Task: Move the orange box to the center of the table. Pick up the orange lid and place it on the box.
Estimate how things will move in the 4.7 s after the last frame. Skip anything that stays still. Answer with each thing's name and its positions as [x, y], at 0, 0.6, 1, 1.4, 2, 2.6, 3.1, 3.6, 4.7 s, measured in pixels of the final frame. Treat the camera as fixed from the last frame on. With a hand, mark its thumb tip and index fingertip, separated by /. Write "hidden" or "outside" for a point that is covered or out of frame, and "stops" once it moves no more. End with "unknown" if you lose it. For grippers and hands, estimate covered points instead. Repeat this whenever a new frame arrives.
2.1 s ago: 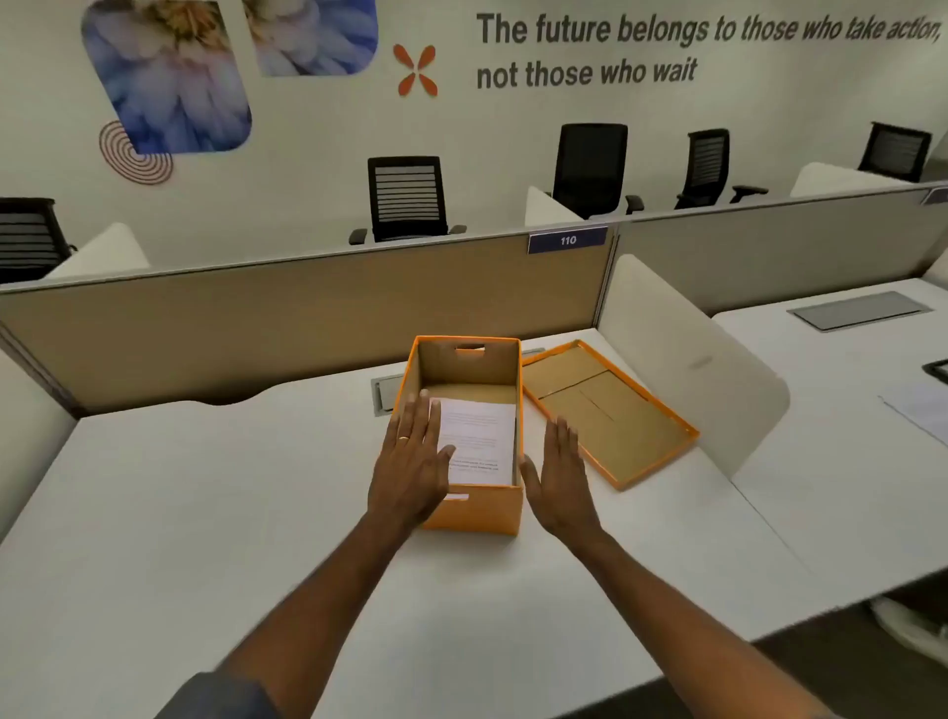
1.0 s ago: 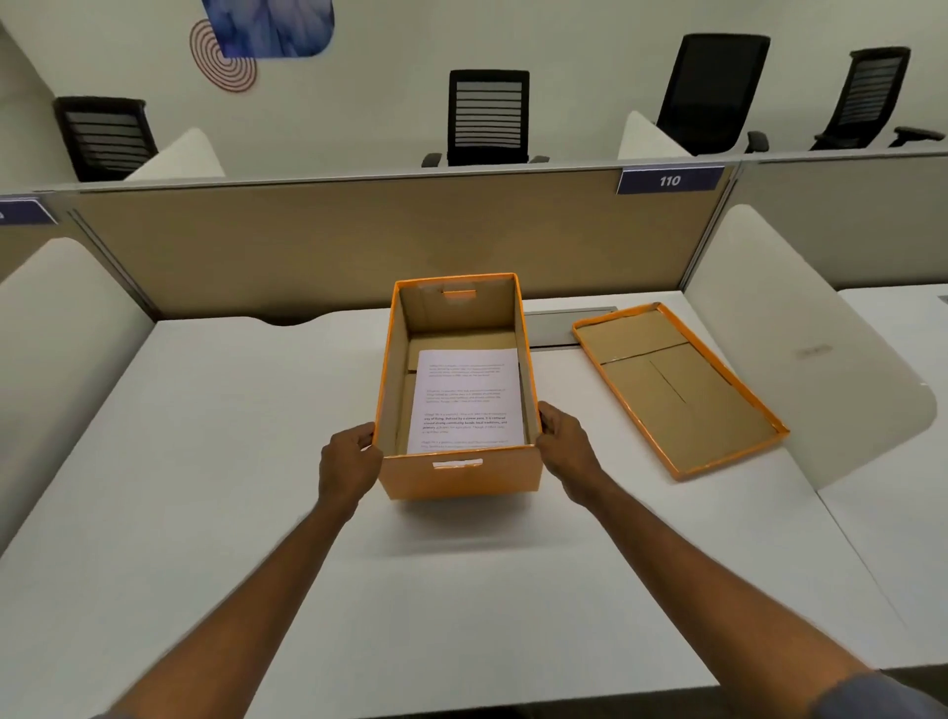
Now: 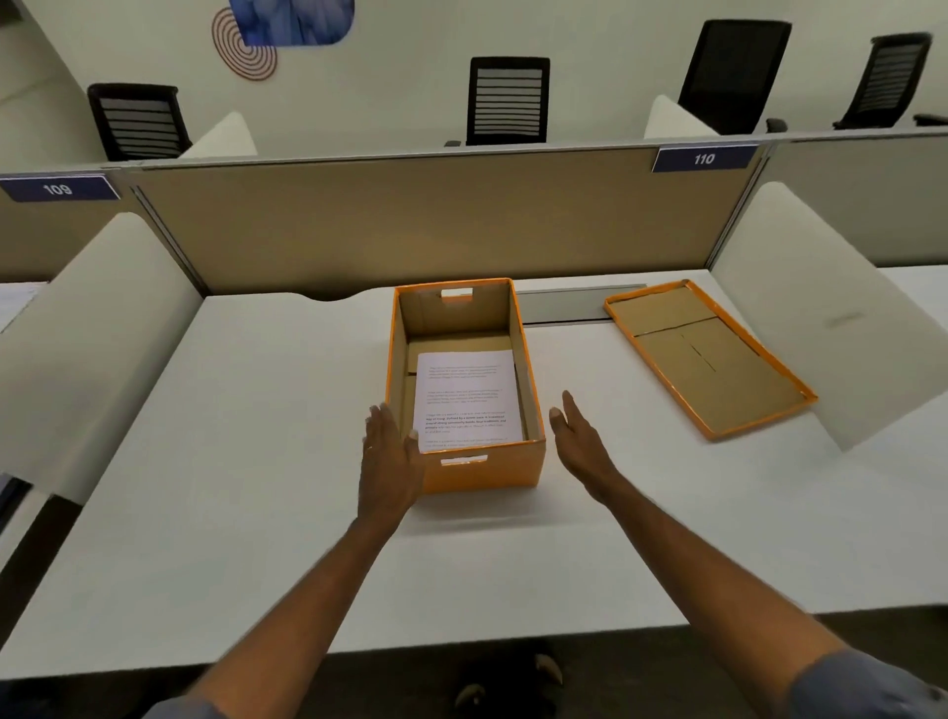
orange box lid: [708, 357] [708, 357] [708, 357] [716, 350] [697, 358] [683, 342] [647, 354] [681, 293] [499, 338]
left hand: [415, 432]/[388, 405] [611, 398]/[589, 364] [717, 391]/[687, 364] [731, 407]/[698, 384] [693, 417]/[681, 385] [640, 405]/[631, 377] [701, 429]/[695, 381] [674, 355]/[658, 333] [465, 422]/[420, 407]
right hand: [559, 409]/[571, 391] [713, 403]/[732, 388] [786, 392]/[802, 374] [791, 388]/[805, 369] [776, 379]/[780, 360] [777, 369]/[752, 339] [720, 364]/[716, 340] [696, 359]/[680, 372] [570, 386]/[568, 359]

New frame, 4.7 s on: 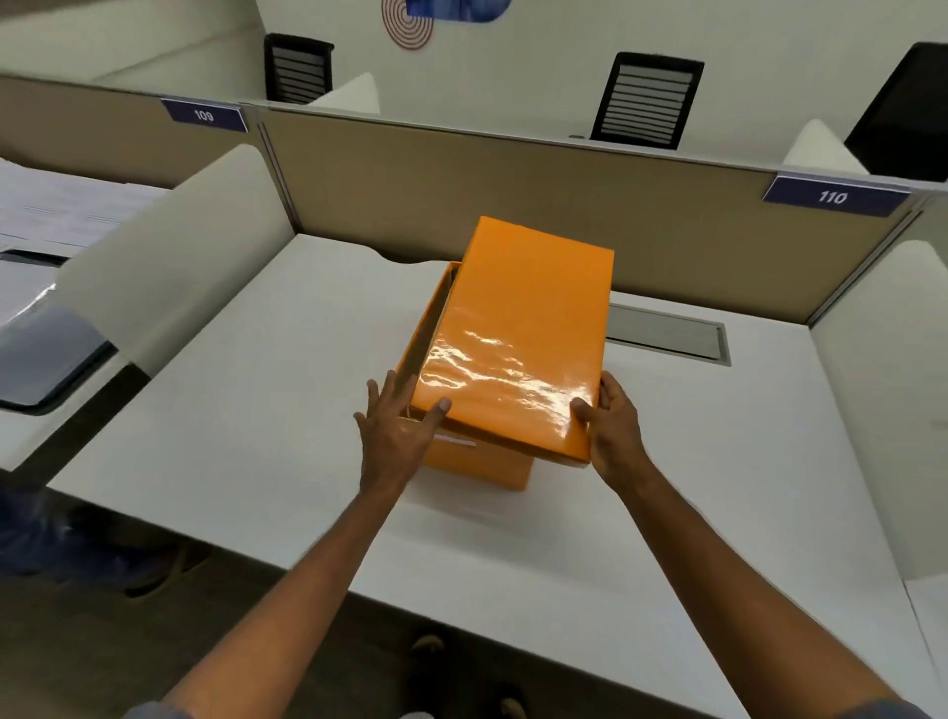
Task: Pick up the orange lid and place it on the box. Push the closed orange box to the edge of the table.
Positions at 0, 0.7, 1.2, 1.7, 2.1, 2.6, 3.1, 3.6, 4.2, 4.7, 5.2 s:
orange cardboard box: [467, 408] [467, 408] [467, 408] [467, 408] [467, 408] [467, 408] [467, 408] [467, 408] [477, 377] [479, 376] [440, 350]
orange box lid: [521, 334] [469, 335] [471, 338] [483, 354] [483, 360] [482, 355] [472, 325] [466, 331] [458, 337] [470, 341] [434, 320]
left hand: [448, 401]/[416, 376] [391, 395]/[382, 386] [401, 362]/[396, 361] [443, 258]/[422, 257] [457, 252]/[449, 257] [456, 252]/[433, 257] [419, 359]/[411, 331] [398, 391]/[394, 376] [398, 414]/[387, 380] [405, 414]/[394, 380] [364, 400]/[353, 363]
right hand: [575, 400]/[583, 373] [524, 392]/[534, 372] [539, 374]/[555, 371] [552, 274]/[567, 281] [550, 269]/[556, 279] [549, 264]/[569, 268] [519, 381]/[548, 345] [507, 424]/[541, 393] [511, 429]/[528, 413] [517, 428]/[526, 403] [484, 411]/[505, 384]

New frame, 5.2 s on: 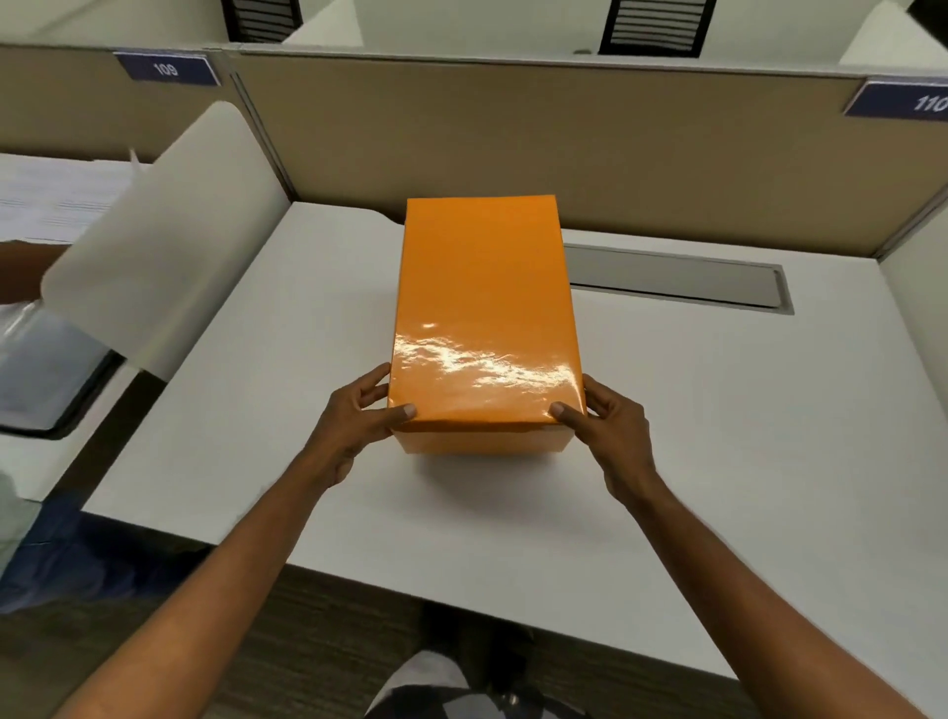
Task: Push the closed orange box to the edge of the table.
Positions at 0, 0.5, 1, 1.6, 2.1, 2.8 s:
orange cardboard box: [484, 334] [360, 289] [278, 236] [261, 220] [259, 214] [236, 211]
orange box lid: [484, 307] [348, 252] [262, 196] [252, 186] [253, 184] [232, 183]
left hand: [414, 406]/[392, 361] [277, 342]/[262, 307] [199, 264]/[199, 241] [196, 245]/[194, 237] [243, 274]/[241, 248] [238, 257]/[236, 227]
right hand: [552, 408]/[569, 372] [409, 323]/[429, 299] [299, 265]/[323, 251] [274, 255]/[297, 242] [272, 279]/[288, 243] [269, 255]/[301, 215]

